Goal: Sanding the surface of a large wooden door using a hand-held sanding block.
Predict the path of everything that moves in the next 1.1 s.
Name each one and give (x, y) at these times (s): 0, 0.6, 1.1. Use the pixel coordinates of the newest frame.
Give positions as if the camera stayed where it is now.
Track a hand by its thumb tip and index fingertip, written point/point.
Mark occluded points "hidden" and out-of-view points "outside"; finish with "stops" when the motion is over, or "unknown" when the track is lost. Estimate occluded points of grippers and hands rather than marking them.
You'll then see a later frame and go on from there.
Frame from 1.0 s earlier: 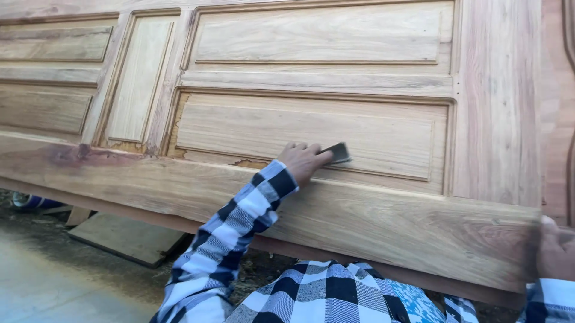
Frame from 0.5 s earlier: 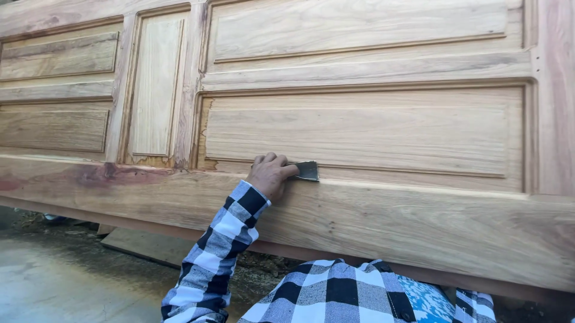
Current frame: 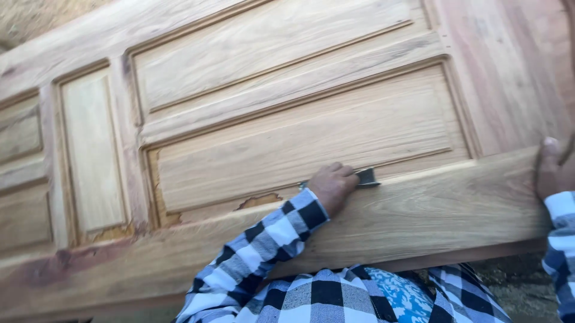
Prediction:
dark folded sandpaper block: (363, 178) (422, 157) (366, 167)
left hand: (348, 186)/(351, 185) (408, 168)/(408, 166) (351, 174)/(357, 171)

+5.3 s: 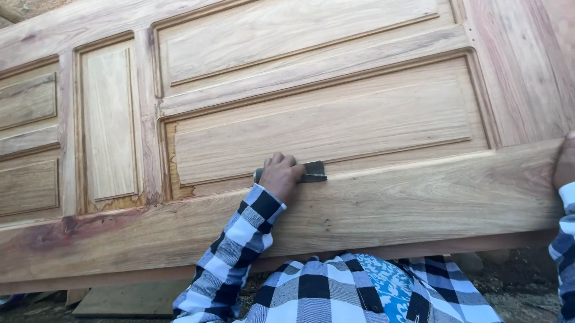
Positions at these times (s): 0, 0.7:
dark folded sandpaper block: (310, 171) (480, 151)
left hand: (296, 177)/(303, 175) (463, 157)/(461, 156)
right hand: (567, 136)/(547, 143) (562, 143)/outside

